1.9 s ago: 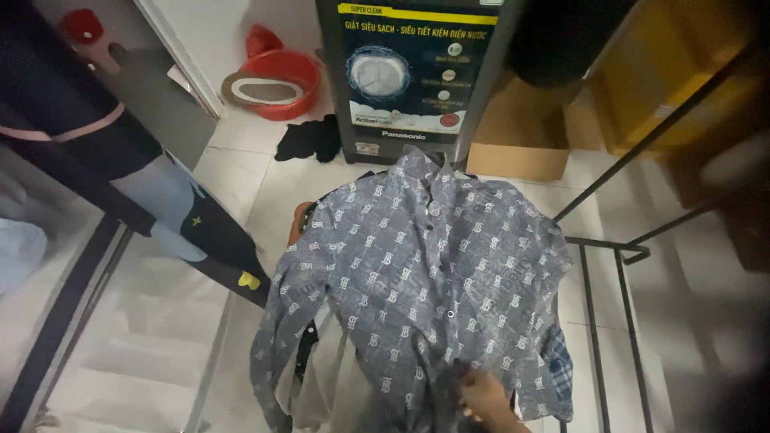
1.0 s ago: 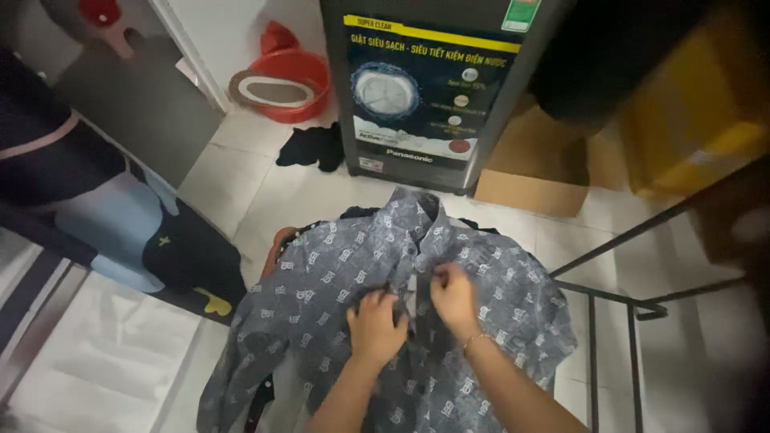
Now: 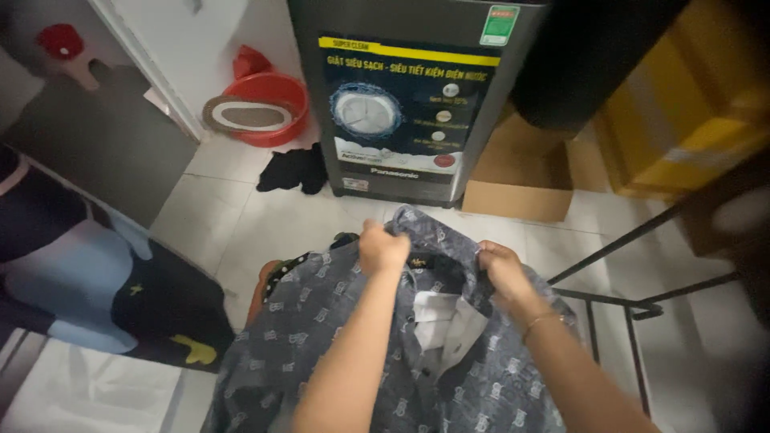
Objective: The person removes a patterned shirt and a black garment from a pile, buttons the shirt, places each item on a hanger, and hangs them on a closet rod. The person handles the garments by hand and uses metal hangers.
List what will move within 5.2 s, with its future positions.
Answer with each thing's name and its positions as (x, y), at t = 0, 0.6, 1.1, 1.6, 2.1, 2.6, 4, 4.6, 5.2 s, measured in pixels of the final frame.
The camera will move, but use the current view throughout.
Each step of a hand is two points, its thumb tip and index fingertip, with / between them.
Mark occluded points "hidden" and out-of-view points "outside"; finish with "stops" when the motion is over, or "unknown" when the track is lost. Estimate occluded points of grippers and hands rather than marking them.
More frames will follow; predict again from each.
gray patterned button-up shirt: (415, 349) (414, 374) (409, 374) (409, 366) (402, 356) (405, 354) (409, 363) stops
left hand: (402, 236)/(380, 231) (347, 260)/(348, 269) (378, 275)/(368, 247) (391, 268)/(388, 259) (394, 365)/(384, 340) (403, 294)/(401, 287) (409, 298)/(409, 302) (408, 294)/(409, 294) (421, 294)/(409, 308)
right hand: (477, 260)/(473, 257) (475, 238)/(477, 244) (458, 276)/(473, 263) (449, 265)/(454, 266) (416, 327)/(435, 313) (423, 317)/(427, 309) (424, 300)/(424, 299) (416, 300)/(422, 297) (416, 302)/(420, 301)

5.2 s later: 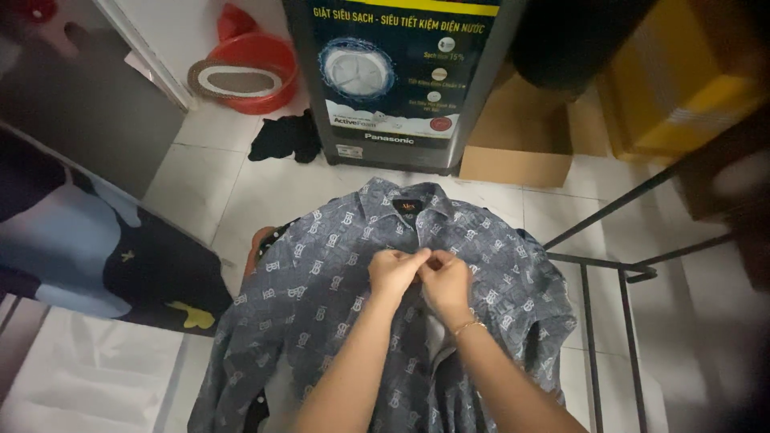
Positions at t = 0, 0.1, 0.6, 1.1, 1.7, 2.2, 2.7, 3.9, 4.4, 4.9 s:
left hand: (425, 252)/(413, 267) (427, 251)/(407, 271) (418, 253)/(410, 262) (413, 257)/(414, 269) (416, 265)/(413, 269) (414, 261)/(414, 266) (414, 258)/(412, 267) (430, 410)/(412, 380) (425, 360)/(414, 356) (418, 397)/(423, 351)
right hand: (421, 259)/(425, 259) (420, 261)/(425, 260) (418, 264)/(424, 261) (421, 263)/(424, 262) (418, 271)/(423, 266) (421, 271)/(422, 261) (425, 261)/(420, 265) (474, 359)/(489, 351) (451, 386)/(457, 374) (423, 318)/(441, 305)

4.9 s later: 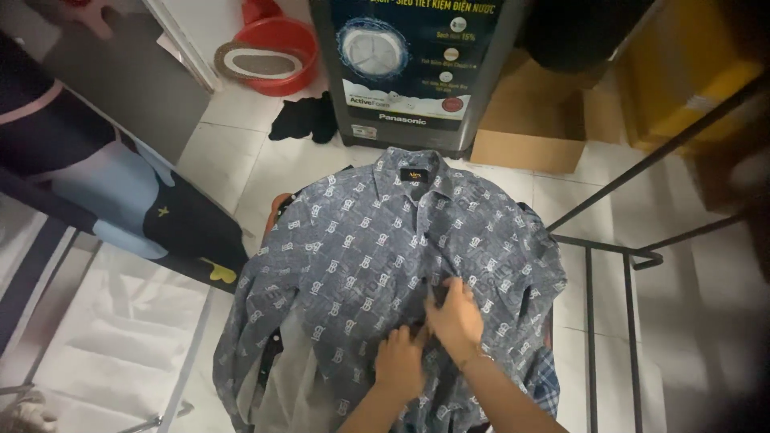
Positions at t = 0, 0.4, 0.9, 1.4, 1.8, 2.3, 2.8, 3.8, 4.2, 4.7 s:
left hand: (420, 370)/(427, 327) (422, 278)/(417, 273) (426, 274)/(425, 276) (427, 271)/(425, 273) (431, 269)/(422, 282) (429, 271)/(425, 279) (429, 270)/(428, 278) (425, 280)/(423, 286) (411, 343)/(411, 338) (416, 356)/(414, 354)
right hand: (429, 296)/(447, 284) (437, 279)/(435, 277) (439, 278)/(442, 274) (442, 280)/(435, 277) (434, 278)/(437, 277) (432, 278)/(433, 274) (433, 277)/(433, 270) (444, 276)/(442, 275) (435, 345)/(444, 330) (465, 369)/(507, 341)

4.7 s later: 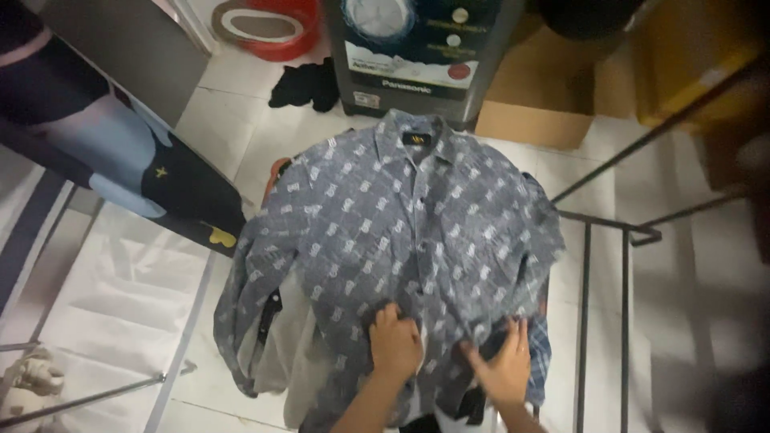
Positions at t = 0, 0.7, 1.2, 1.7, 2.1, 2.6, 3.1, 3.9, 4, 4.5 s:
gray patterned button-up shirt: (415, 255) (411, 238) (416, 259) (418, 246) (425, 235) (413, 234) (408, 258) (402, 254) stops
left hand: (415, 334)/(413, 333) (432, 381)/(426, 366) (388, 343)/(370, 331) (318, 317)/(316, 315) (335, 346)/(335, 341) (309, 363)/(309, 353) (356, 327)/(357, 316) (396, 288)/(391, 283) (394, 287)/(391, 287) (403, 290)/(401, 287)
right hand: (465, 346)/(507, 318) (560, 360)/(552, 353) (450, 318)/(446, 308) (408, 339)/(413, 337) (403, 357)/(419, 337) (400, 381)/(399, 373) (424, 331)/(422, 327) (416, 289)/(425, 280) (420, 288)/(423, 279) (417, 288)/(418, 287)

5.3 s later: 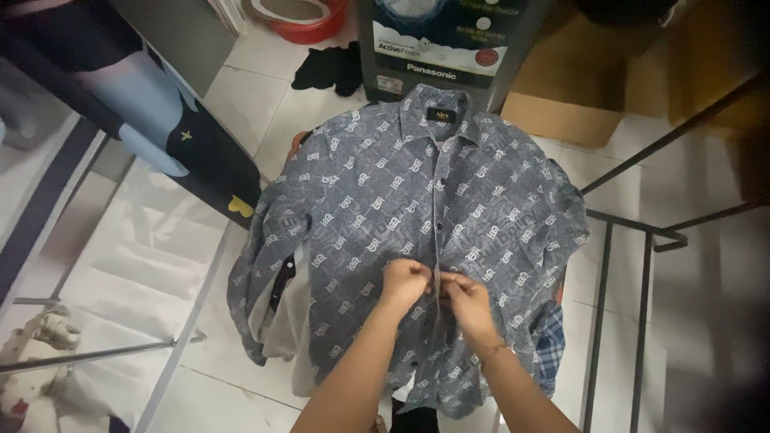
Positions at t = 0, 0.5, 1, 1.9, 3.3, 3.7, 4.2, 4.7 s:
left hand: (426, 273)/(429, 277) (427, 271)/(424, 270) (425, 273)/(421, 260) (430, 281)/(426, 282) (434, 283)/(433, 286) (430, 337)/(427, 327) (430, 307)/(425, 302) (429, 307)/(427, 307)
right hand: (447, 283)/(434, 277) (434, 281)/(438, 274) (437, 278)/(436, 275) (445, 281)/(440, 281) (447, 280)/(440, 281) (445, 349)/(449, 340) (469, 310)/(470, 304) (448, 315)/(448, 310)

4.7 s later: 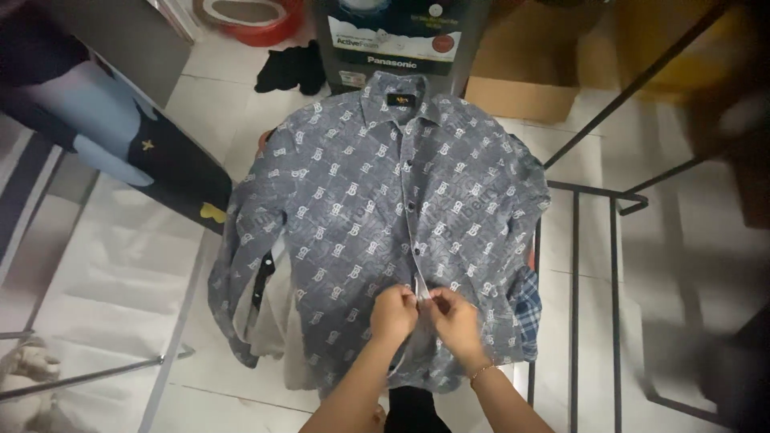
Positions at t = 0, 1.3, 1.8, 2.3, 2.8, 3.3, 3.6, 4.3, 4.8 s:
left hand: (411, 296)/(410, 296) (407, 293)/(407, 294) (409, 298)/(407, 298) (403, 300)/(404, 299) (410, 296)/(409, 306) (411, 302)/(411, 303) (406, 299)/(408, 300) (407, 303)/(410, 304) (412, 321)/(413, 325)
right hand: (429, 301)/(429, 297) (422, 299)/(421, 296) (419, 303)/(420, 295) (417, 305)/(413, 298) (416, 307)/(416, 300) (416, 306)/(416, 300) (414, 305)/(412, 302) (420, 316)/(419, 308) (429, 334)/(435, 324)

